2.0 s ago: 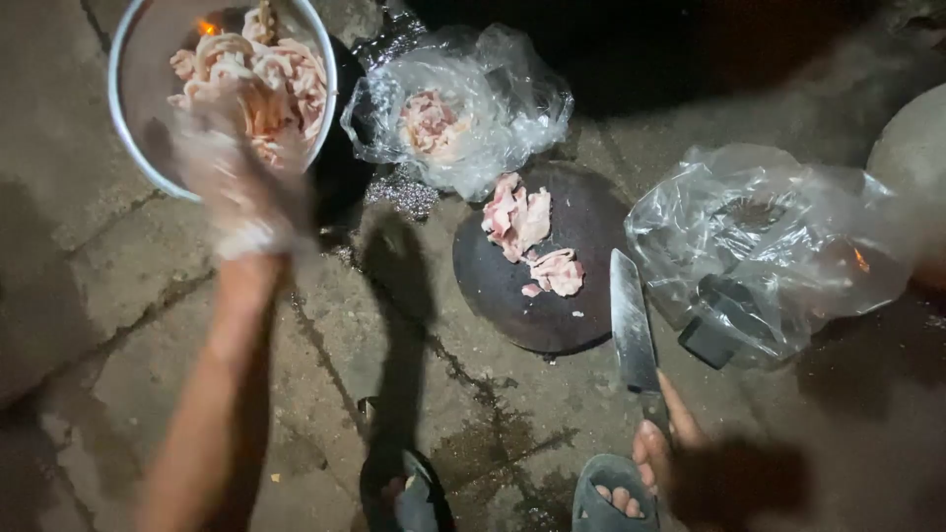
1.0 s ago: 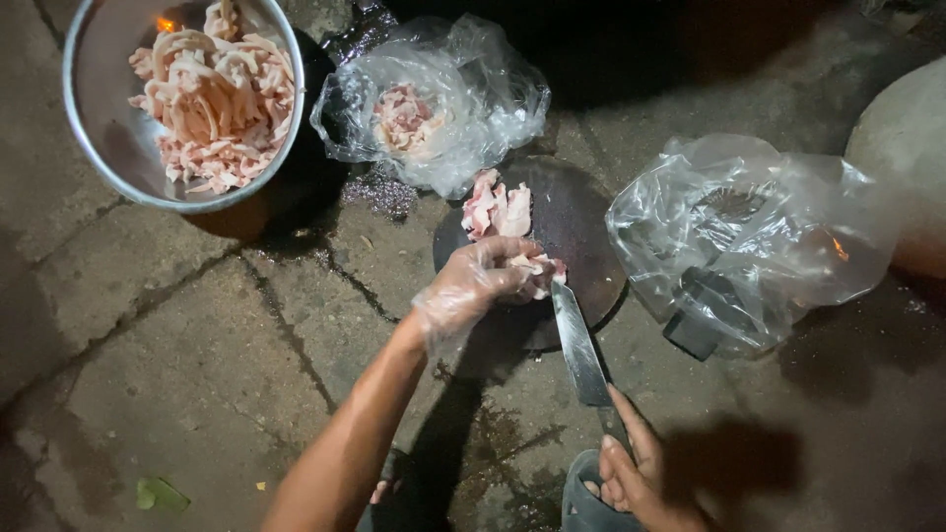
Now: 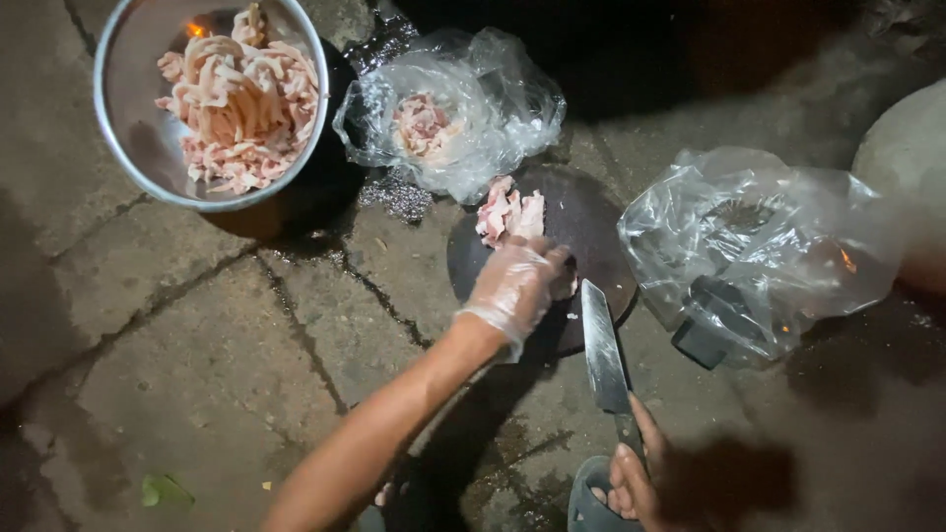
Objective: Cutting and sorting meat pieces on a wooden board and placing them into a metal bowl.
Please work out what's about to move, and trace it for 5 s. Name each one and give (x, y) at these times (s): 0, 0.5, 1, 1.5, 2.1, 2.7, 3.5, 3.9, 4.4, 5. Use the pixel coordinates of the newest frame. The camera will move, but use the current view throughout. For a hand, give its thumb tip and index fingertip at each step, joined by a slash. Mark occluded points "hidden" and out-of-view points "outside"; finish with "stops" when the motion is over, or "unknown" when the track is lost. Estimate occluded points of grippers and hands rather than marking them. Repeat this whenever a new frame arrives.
kitchen knife: (608, 369) (607, 373) (613, 368) (603, 340) (623, 344) (596, 364) (604, 359) (608, 360) (626, 356) (608, 348)
left hand: (553, 277)/(567, 248) (570, 282)/(567, 272) (551, 280)/(563, 257) (573, 264)/(582, 249) (518, 259)/(535, 254) (547, 286)/(555, 272) (561, 269)/(567, 253) (569, 269)/(569, 255) (563, 269)/(563, 238) (547, 265)/(545, 253)
right hand: (622, 455)/(632, 401) (623, 456)/(632, 402) (627, 451)/(638, 399) (620, 422)/(630, 365) (639, 431)/(652, 372) (614, 444)/(621, 392) (622, 442)/(628, 387) (625, 443)/(634, 390) (643, 449)/(650, 393) (625, 431)/(631, 376)

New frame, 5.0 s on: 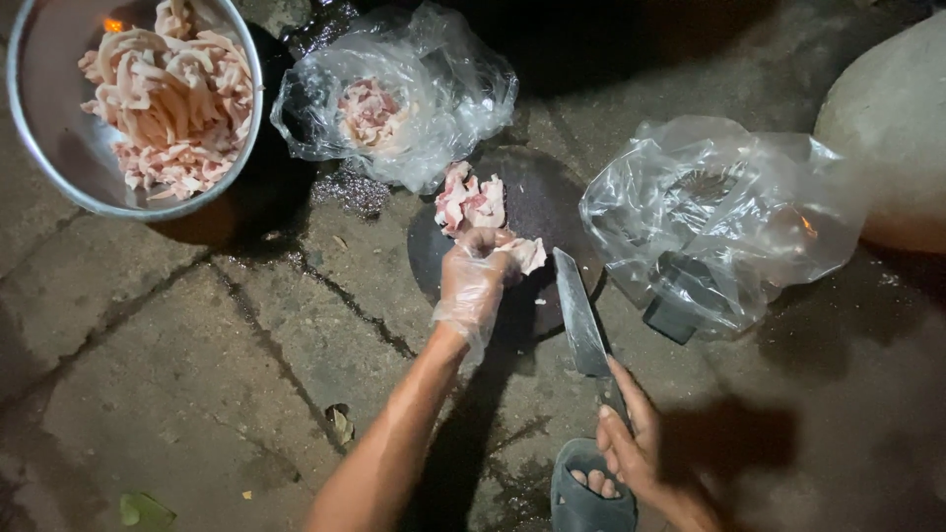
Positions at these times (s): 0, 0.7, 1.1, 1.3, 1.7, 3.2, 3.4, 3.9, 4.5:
kitchen knife: (584, 332) (582, 337) (590, 338) (597, 336) (605, 333) (599, 307) (600, 304) (608, 313) (603, 331)
pale fatty meat piece: (525, 254) (545, 249) (543, 257) (540, 234) (553, 241) (554, 235) (552, 235) (562, 240) (547, 239)
left hand: (515, 254)/(512, 242) (534, 263)/(538, 249) (527, 267)/(530, 257) (530, 255)/(537, 245) (525, 258)/(527, 235) (569, 270)/(559, 245) (541, 265)/(549, 250) (558, 244)/(554, 223) (552, 233)/(551, 248)
right hand: (606, 415)/(608, 358) (601, 418)/(607, 360) (606, 419)/(613, 364) (614, 416)/(619, 363) (620, 418)/(625, 364) (614, 384)/(625, 328) (617, 384)/(627, 327) (616, 394)/(634, 337) (613, 412)/(625, 359)

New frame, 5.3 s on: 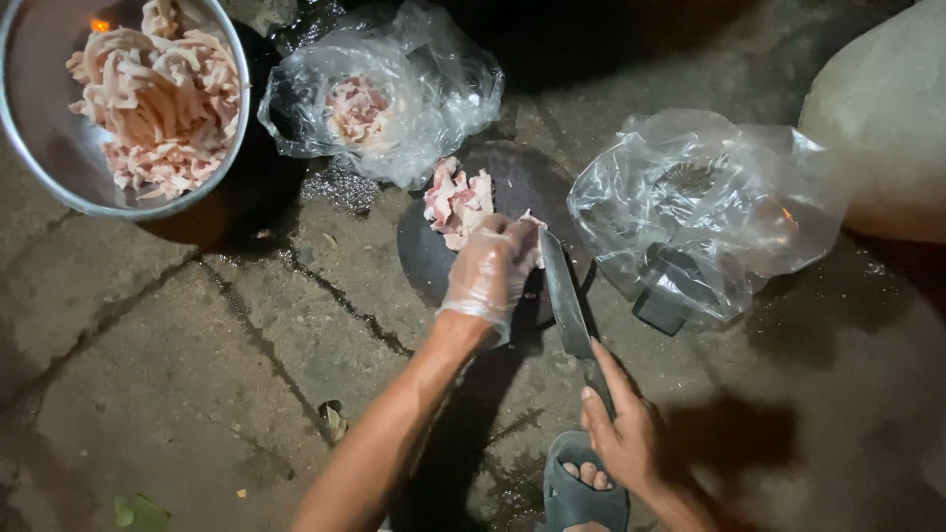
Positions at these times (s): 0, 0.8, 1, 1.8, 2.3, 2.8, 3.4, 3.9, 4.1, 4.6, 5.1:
kitchen knife: (571, 316) (575, 296) (569, 301) (568, 305) (564, 284) (565, 296) (584, 353) (596, 353) (595, 343) (559, 301) (565, 305)
left hand: (527, 254)/(534, 227) (537, 254)/(533, 232) (532, 260)/(530, 233) (536, 259)/(534, 232) (529, 270)/(534, 244) (537, 257)/(533, 238) (565, 286)/(574, 275) (487, 248)/(486, 229) (109, 121)/(120, 116) (522, 268)/(521, 236) (533, 259)/(532, 231)
right hand: (589, 400)/(597, 344) (595, 386)/(598, 332) (586, 390)/(591, 334) (585, 391)/(587, 336) (580, 364)/(582, 309) (577, 376)/(587, 322) (604, 440)/(589, 377) (622, 434)/(624, 387) (614, 428)/(622, 381) (575, 390)/(578, 338) (582, 392)/(585, 339)

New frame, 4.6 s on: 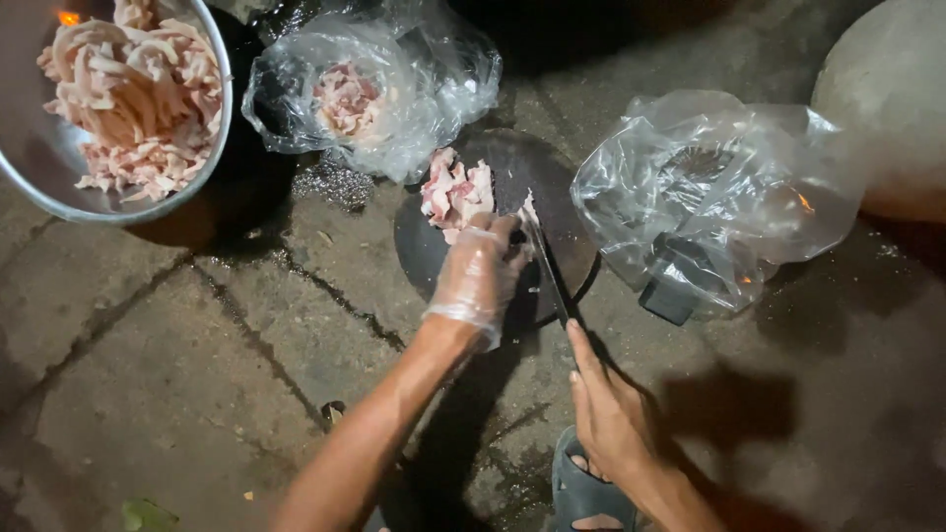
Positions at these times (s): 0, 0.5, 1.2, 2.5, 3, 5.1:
kitchen knife: (557, 288) (564, 292) (562, 285) (551, 245) (561, 294) (561, 311)
left hand: (519, 255)/(517, 221) (531, 245)/(529, 216) (532, 244)/(523, 217) (530, 246)/(526, 222) (523, 234)/(523, 217) (90, 96)/(30, 49)
right hand: (575, 379)/(578, 326) (582, 381)/(585, 327) (584, 375)/(585, 316) (572, 324)/(583, 274) (581, 383)/(587, 327) (602, 405)/(599, 341)

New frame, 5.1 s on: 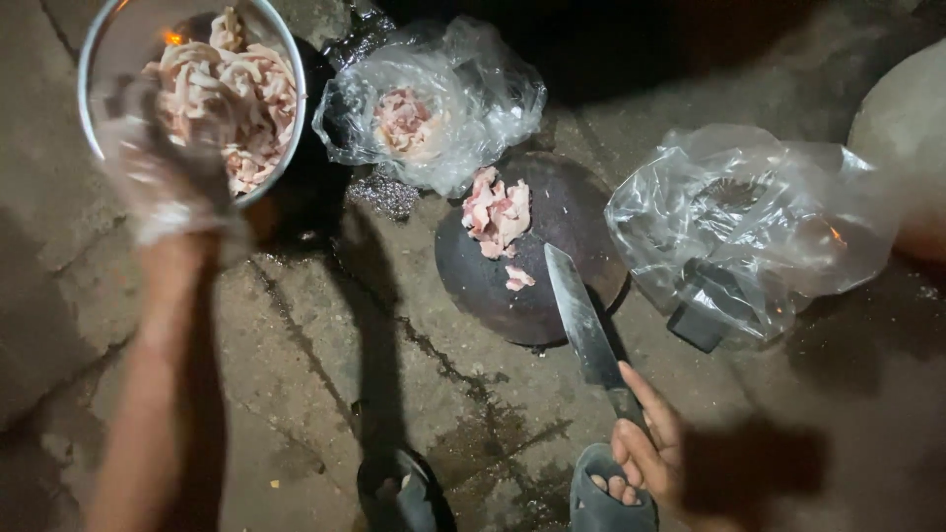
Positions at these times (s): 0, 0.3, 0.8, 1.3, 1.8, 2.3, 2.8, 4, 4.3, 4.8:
kitchen knife: (588, 337) (593, 347) (592, 352) (623, 332) (603, 347) (601, 348) (608, 353) (606, 362) (617, 372) (623, 352)
pink meat chunk: (401, 114) (412, 110) (382, 117) (561, 251) (565, 257) (568, 255) (558, 253) (571, 255) (572, 264) (531, 211)
left hand: (193, 123)/(156, 85) (408, 101)/(417, 97) (390, 120)/(391, 107) (534, 254)/(547, 231) (557, 275)/(558, 275) (554, 272)/(566, 247) (558, 264)/(551, 259) (554, 249)/(560, 249) (559, 262)/(560, 247) (527, 240)/(535, 210)
right hand: (625, 433)/(624, 369) (632, 439)/(630, 381) (629, 442)/(629, 386) (636, 423)/(645, 363) (627, 430)/(632, 372) (625, 435)/(631, 374) (627, 441)/(637, 379) (634, 444)/(636, 389) (644, 455)/(647, 399) (646, 438)/(650, 382)

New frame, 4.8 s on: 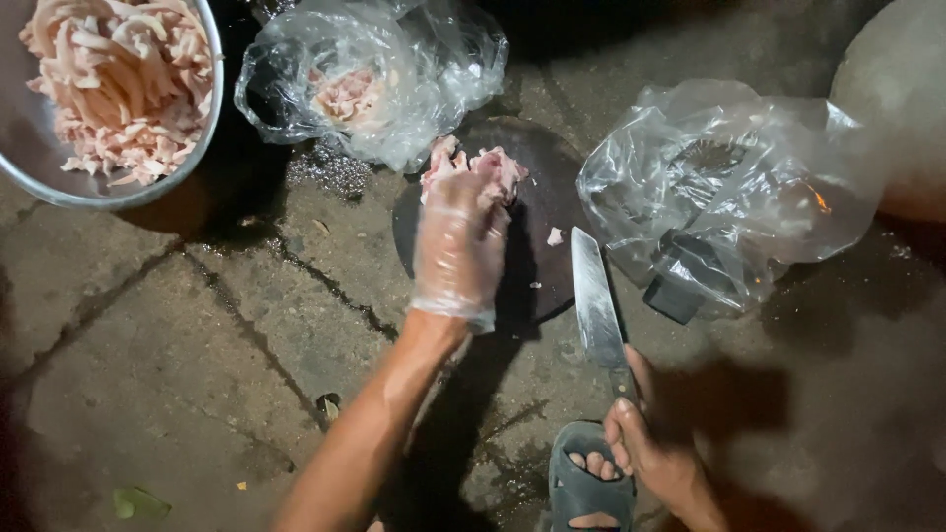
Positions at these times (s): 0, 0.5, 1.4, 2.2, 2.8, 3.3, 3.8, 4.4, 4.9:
kitchen knife: (600, 321) (582, 327) (510, 318) (524, 327) (569, 318) (583, 318) (582, 320) (591, 311) (558, 314)
thin pale meat strip: hidden hidden hidden hidden hidden hidden (285, 57) (417, 159) (495, 250)
left hand: (495, 206)/(502, 172) (543, 250)/(553, 229) (465, 258)/(467, 247) (265, 188)/(238, 180) (338, 90)/(348, 74) (357, 103)/(352, 102) (290, 60)/(281, 61) (422, 198)/(411, 171) (478, 265)/(484, 248)
right hand: (623, 410)/(627, 351) (612, 413)/(611, 357) (542, 397)/(538, 340) (561, 425)/(562, 361) (591, 410)/(603, 350) (604, 412)/(613, 350) (606, 405)/(617, 349) (612, 402)/(623, 344) (590, 397)/(593, 338)

